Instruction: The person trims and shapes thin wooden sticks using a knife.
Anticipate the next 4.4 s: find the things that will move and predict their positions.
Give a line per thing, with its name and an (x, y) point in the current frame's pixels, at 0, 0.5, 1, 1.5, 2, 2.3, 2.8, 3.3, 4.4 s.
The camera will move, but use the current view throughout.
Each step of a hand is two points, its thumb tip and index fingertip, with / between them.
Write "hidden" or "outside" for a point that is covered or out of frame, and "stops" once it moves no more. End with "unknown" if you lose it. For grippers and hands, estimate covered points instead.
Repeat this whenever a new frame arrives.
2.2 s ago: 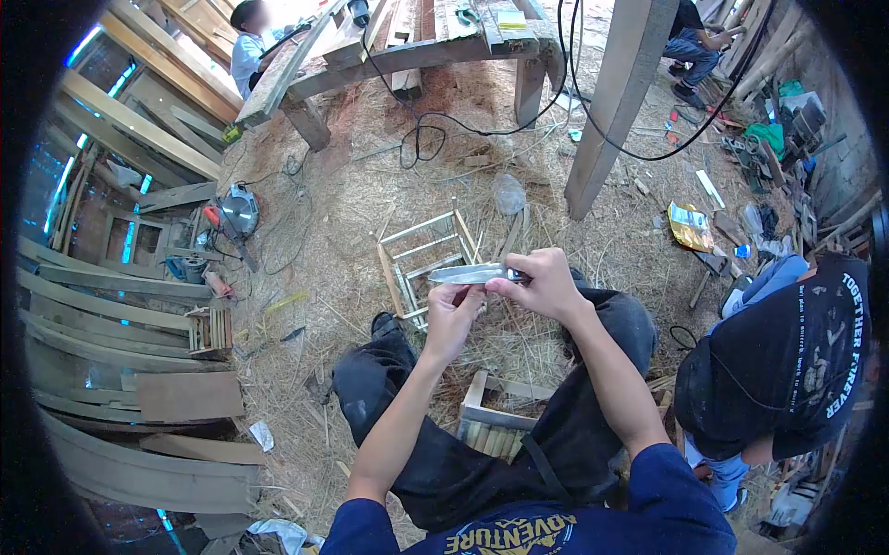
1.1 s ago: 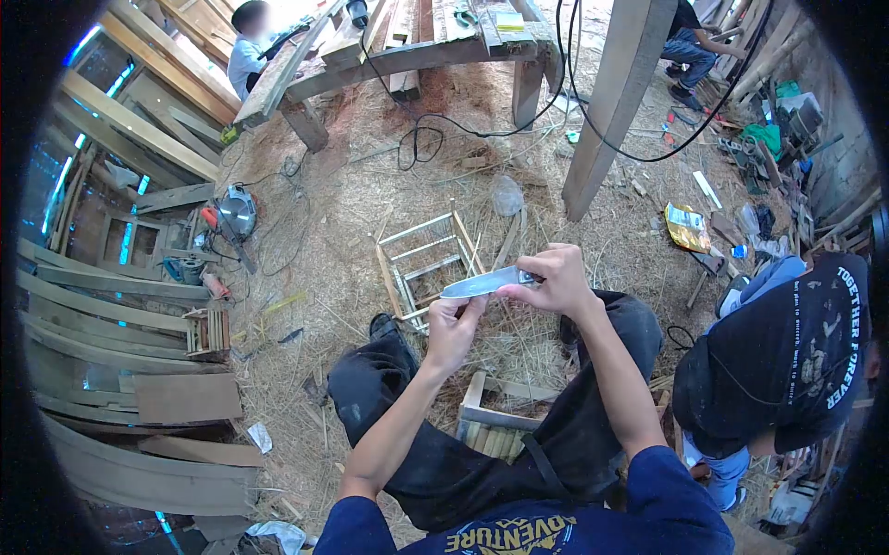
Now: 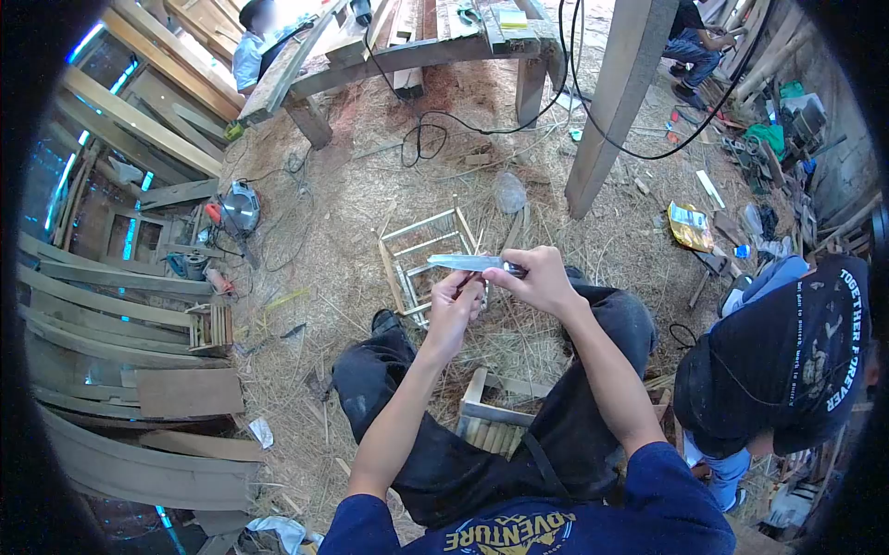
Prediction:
knife with dark handle: (488, 264) (498, 273) (537, 246) (477, 267) (497, 275) (570, 198) (496, 248) (487, 265) (472, 261)
thin wooden stick: (468, 280) (470, 294) (450, 270) (459, 284) (466, 299) (466, 299) (452, 262) (466, 281) (457, 277)
left hand: (481, 279)/(487, 260) (486, 291)/(495, 282) (445, 284)/(454, 268) (471, 280)/(479, 272) (483, 290)/(492, 287) (474, 304)/(483, 287) (454, 269)/(460, 252) (477, 279)/(487, 260) (465, 275)/(474, 258)
right hand: (487, 276)/(506, 269) (498, 286)/(519, 273) (540, 253)/(557, 260) (478, 281)/(499, 271) (495, 292)/(513, 270) (566, 215)/(582, 223) (495, 262)/(516, 259) (484, 279)/(505, 269) (475, 275)/(489, 263)

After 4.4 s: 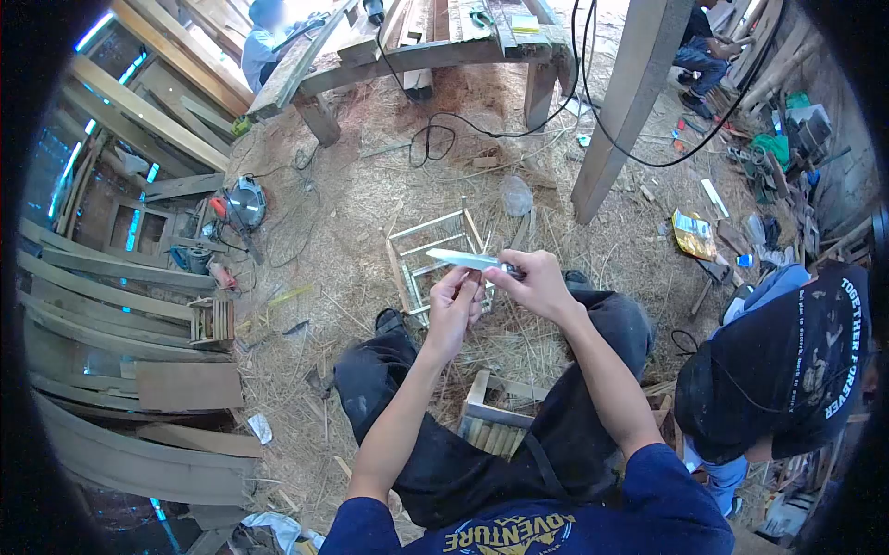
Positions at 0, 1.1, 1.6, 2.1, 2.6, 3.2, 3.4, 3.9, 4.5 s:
knife with dark handle: (482, 262) (492, 239) (490, 246) (498, 248) (518, 232) (525, 220) (513, 232) (520, 233) (501, 255)
thin wooden stick: (467, 277) (478, 275) (481, 268) (494, 268) (495, 268) (499, 263) (493, 274) (503, 282) (516, 338)
left hand: (475, 276)/(484, 259) (477, 278)/(487, 267) (482, 277)/(489, 268) (492, 274)/(500, 265) (494, 278)/(501, 268) (493, 267)/(501, 262) (486, 258)/(493, 254) (494, 267)/(499, 267) (474, 264)/(477, 262)
right hand: (486, 275)/(498, 264) (487, 258)/(495, 248) (493, 265)/(499, 258) (502, 262)/(508, 253) (501, 254)/(502, 263) (503, 246)/(506, 256) (496, 253)/(499, 261) (502, 262)/(508, 273) (496, 289)/(504, 297)

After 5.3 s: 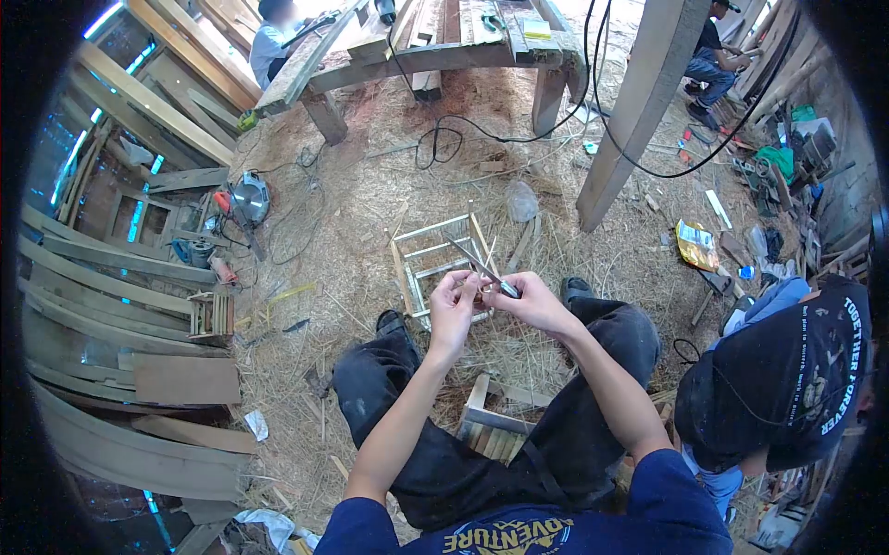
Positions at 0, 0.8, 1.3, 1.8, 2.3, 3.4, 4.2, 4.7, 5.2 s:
knife with dark handle: (489, 273) (521, 257) (547, 235) (507, 261) (495, 259) (544, 247) (518, 245) (536, 245) (531, 239)
thin wooden stick: (485, 289) (508, 353) (538, 329) (509, 328) (492, 310) (498, 293) (496, 272) (513, 280) (503, 274)
left hand: (475, 275)/(479, 274) (455, 267)/(459, 272) (504, 288)/(511, 281) (473, 274)/(481, 266) (466, 270)/(473, 263) (477, 269)/(480, 268) (498, 275)/(503, 264) (502, 290)/(509, 283) (498, 286)/(502, 271)
right hand: (486, 295)/(485, 302) (511, 286)/(518, 300) (533, 254)/(529, 263) (494, 280)/(492, 292) (485, 275)/(484, 286) (533, 264)/(532, 276) (509, 260)/(510, 263) (522, 264)/(526, 272) (512, 254)/(513, 259)

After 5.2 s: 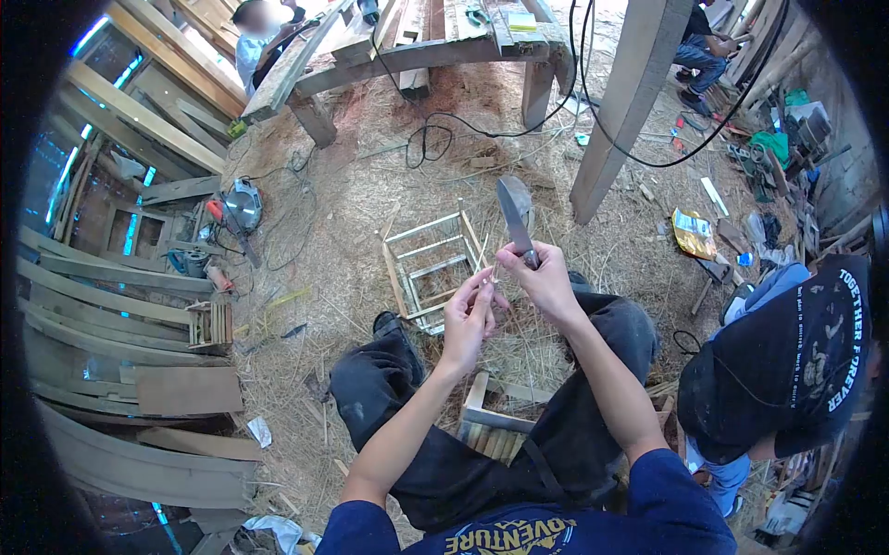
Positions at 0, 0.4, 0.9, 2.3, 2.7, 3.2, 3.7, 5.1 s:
knife with dark handle: (521, 236) (519, 272) (492, 285) (504, 291) (511, 264) (490, 286) (511, 265) (537, 222)
thin wooden stick: (493, 273) (486, 271) (466, 306) (465, 291) (452, 294) (446, 306) (464, 296) (456, 299)
left hand: (488, 286)/(493, 270) (478, 280)/(484, 261) (479, 295)/(492, 282) (493, 302)/(500, 276) (473, 298)/(485, 279) (478, 307)/(489, 284) (486, 307)/(499, 294) (475, 296)/(483, 271)
right hand: (501, 252)/(503, 257) (500, 273)/(504, 264) (494, 298)/(498, 272) (506, 307)/(509, 269) (509, 279)/(518, 251) (495, 298)/(502, 273) (515, 283)/(528, 261) (536, 235)/(549, 232)

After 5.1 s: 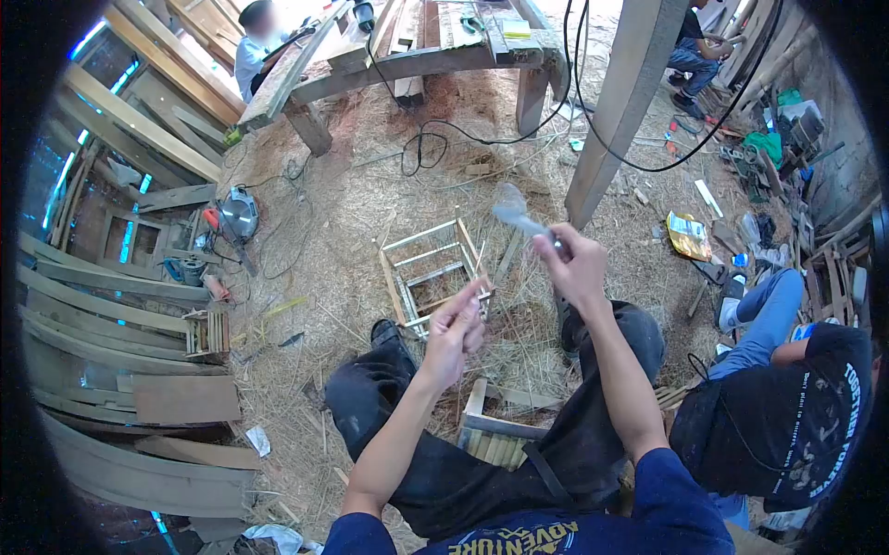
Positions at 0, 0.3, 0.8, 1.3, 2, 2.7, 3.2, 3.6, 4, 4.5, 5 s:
knife with dark handle: (535, 229) (496, 291) (504, 291) (500, 284) (538, 229) (569, 271) (502, 259) (479, 264) (493, 270) (494, 302) (505, 279)
thin wooden stick: (456, 307) (450, 310) (457, 313) (454, 310) (452, 309) (470, 309) (470, 275) (406, 181) (467, 206) (501, 249) (502, 224)
left hand: (475, 303)/(482, 278) (487, 305)/(495, 282) (482, 306)/(487, 277) (477, 307)/(489, 300) (474, 317)/(485, 292) (496, 299)/(498, 290) (443, 276)/(443, 260) (448, 271)/(458, 267) (473, 283)/(477, 276) (496, 309)/(505, 299) (488, 305)/(498, 305)
right hand: (533, 242)/(546, 239) (498, 302)/(511, 280) (502, 306)/(521, 283) (503, 299)/(522, 276) (529, 243)/(546, 238) (546, 274)/(552, 276) (489, 282)/(487, 292) (468, 286)/(465, 294) (497, 275)/(503, 265) (499, 315)/(514, 287) (504, 294)/(529, 273)

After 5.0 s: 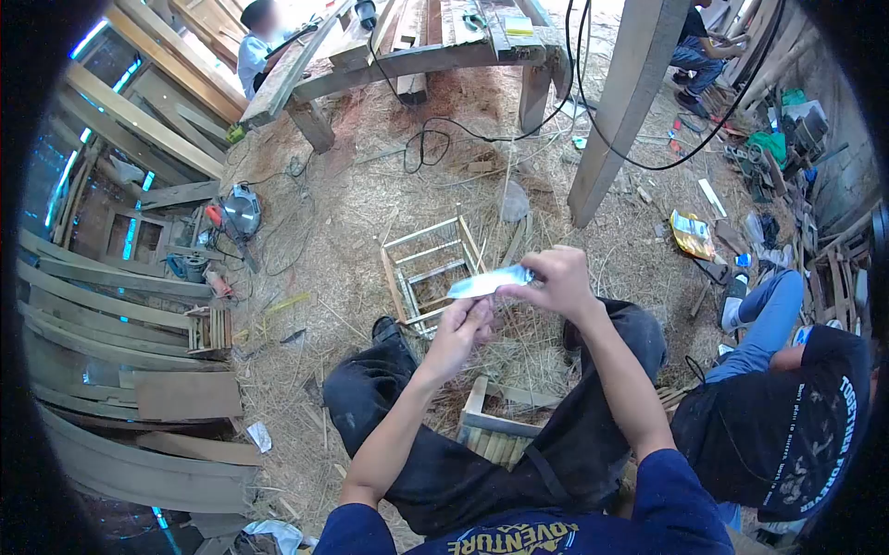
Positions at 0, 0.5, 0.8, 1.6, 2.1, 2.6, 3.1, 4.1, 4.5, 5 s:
knife with dark handle: (504, 277) (498, 284) (506, 275) (507, 254) (493, 273) (499, 290) (532, 230) (502, 262) (502, 293) (512, 288)
thin wooden stick: (501, 222) (487, 247) (492, 283) (493, 285) (473, 289) (451, 311) (445, 310) (483, 273) (443, 310) (471, 303)
left hand: (486, 304)/(497, 304) (482, 316)/(489, 317) (484, 320)/(490, 320) (495, 308)/(500, 312) (487, 283)/(495, 270) (485, 303)/(491, 283) (481, 312)/(488, 295) (498, 279)/(504, 265) (497, 297)/(503, 278) (494, 303)/(500, 286)
right hand: (502, 293)/(529, 272) (499, 298)/(522, 278) (506, 287)/(534, 269) (506, 265)/(509, 266) (489, 280)/(502, 255) (500, 299)/(518, 278) (520, 250)/(538, 239) (503, 270)/(506, 255) (503, 307)/(508, 281) (515, 297)/(524, 279)

